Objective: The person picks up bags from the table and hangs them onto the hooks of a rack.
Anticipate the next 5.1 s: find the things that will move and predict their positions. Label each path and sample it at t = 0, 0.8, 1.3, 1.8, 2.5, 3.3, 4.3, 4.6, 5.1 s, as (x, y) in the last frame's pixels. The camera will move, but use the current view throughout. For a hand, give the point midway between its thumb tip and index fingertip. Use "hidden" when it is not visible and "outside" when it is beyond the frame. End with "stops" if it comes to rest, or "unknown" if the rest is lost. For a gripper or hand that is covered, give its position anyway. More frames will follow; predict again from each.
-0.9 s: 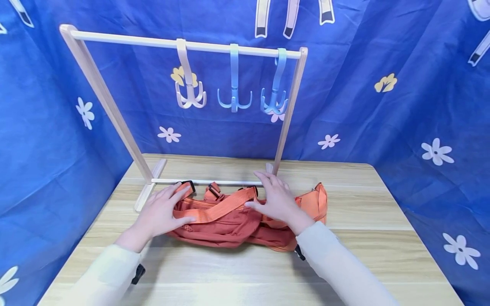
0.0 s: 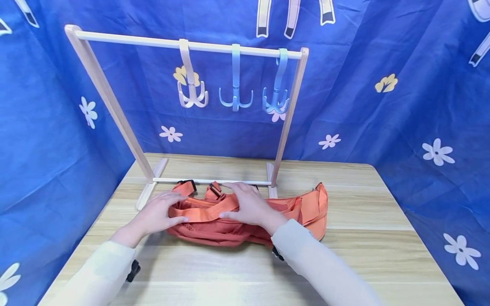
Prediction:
dark red waist bag with orange strap: (213, 224) (211, 225) (211, 225) (211, 226) (210, 223) (207, 223) (192, 225) (188, 221) (186, 203)
left hand: (174, 209) (171, 215) (169, 219) (168, 217) (166, 203) (161, 173) (145, 145) (140, 135) (138, 114)
right hand: (207, 199) (194, 206) (193, 212) (193, 213) (196, 200) (192, 175) (178, 151) (175, 143) (173, 123)

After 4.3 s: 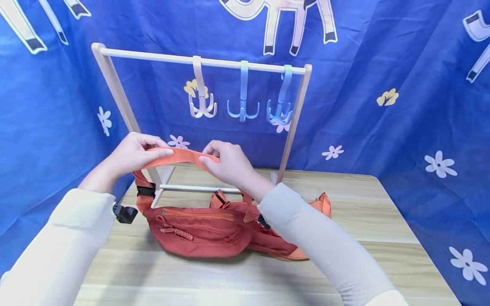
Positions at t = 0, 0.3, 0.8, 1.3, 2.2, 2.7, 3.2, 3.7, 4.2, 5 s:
dark red waist bag with orange strap: (199, 229) (196, 225) (195, 208) (195, 194) (195, 187) (194, 191) (193, 191) (195, 191) stops
left hand: (157, 152) (153, 143) (152, 124) (155, 105) (169, 85) (168, 91) (169, 97) (165, 107) (160, 115) (176, 150)
right hand: (188, 158) (185, 150) (185, 132) (188, 114) (191, 105) (189, 111) (188, 115) (187, 119) (200, 128) (226, 153)

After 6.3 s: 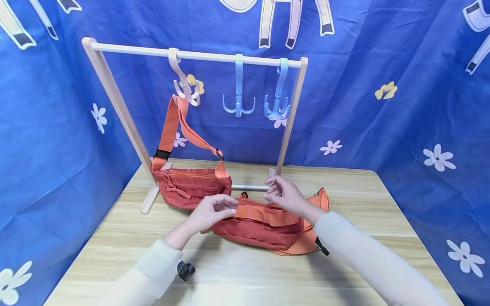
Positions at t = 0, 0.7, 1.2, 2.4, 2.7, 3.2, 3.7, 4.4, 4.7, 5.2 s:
dark red waist bag with orange strap: (256, 224) (256, 224) (257, 225) (260, 225) (263, 230) (269, 236) (281, 242) (301, 256) (309, 258) (310, 265)
left hand: (224, 208) (246, 209) (244, 208) (247, 215) (252, 213) (258, 203) (269, 193) (280, 182) (283, 180) (284, 167)
right hand: (251, 190) (257, 203) (259, 211) (262, 220) (265, 215) (274, 202) (284, 191) (296, 179) (300, 171) (301, 156)

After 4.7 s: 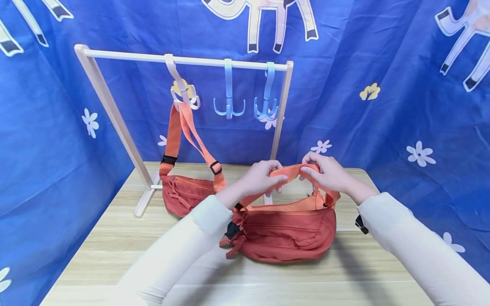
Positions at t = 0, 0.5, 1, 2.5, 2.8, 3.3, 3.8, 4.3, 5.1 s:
dark red waist bag with orange strap: (285, 235) (284, 236) (284, 221) (232, 201) (229, 191) (217, 183) (220, 187) (219, 190) (218, 190)
left hand: (274, 178) (273, 165) (273, 150) (211, 122) (204, 109) (201, 95) (203, 99) (202, 106) (198, 116)
right hand: (290, 169) (290, 155) (290, 140) (234, 117) (226, 109) (222, 97) (223, 103) (221, 110) (219, 117)

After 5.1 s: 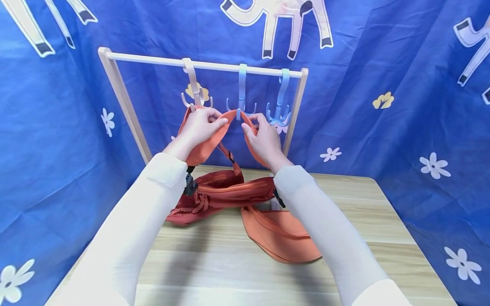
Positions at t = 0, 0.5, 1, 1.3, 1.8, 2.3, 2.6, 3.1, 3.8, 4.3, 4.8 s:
orange crescent shoulder bag: (283, 235) (283, 235) (283, 235) (283, 235) (283, 235) (283, 235) (283, 235) (283, 235) (283, 235) (295, 231) (294, 232)
left hand: (212, 119) (211, 125) (207, 129) (213, 139) (228, 162) (252, 192) (264, 205) (273, 221) (284, 231) (283, 234) (281, 236)
right hand: (232, 121) (236, 128) (248, 134) (253, 141) (264, 156) (281, 174) (287, 186) (291, 206) (294, 225) (296, 233) (296, 234)

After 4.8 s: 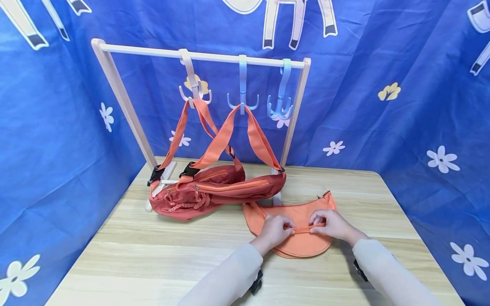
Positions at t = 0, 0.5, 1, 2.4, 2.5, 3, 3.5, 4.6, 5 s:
orange crescent shoulder bag: (295, 229) (294, 229) (296, 238) (300, 265) (299, 265) (276, 246) (269, 221) (274, 203) (276, 202)
left hand: (282, 231) (288, 232) (298, 232) (284, 195) (280, 191) (264, 171) (255, 145) (262, 101) (264, 102)
right hand: (298, 229) (303, 228) (311, 226) (308, 193) (305, 190) (289, 173) (282, 147) (287, 100) (289, 100)

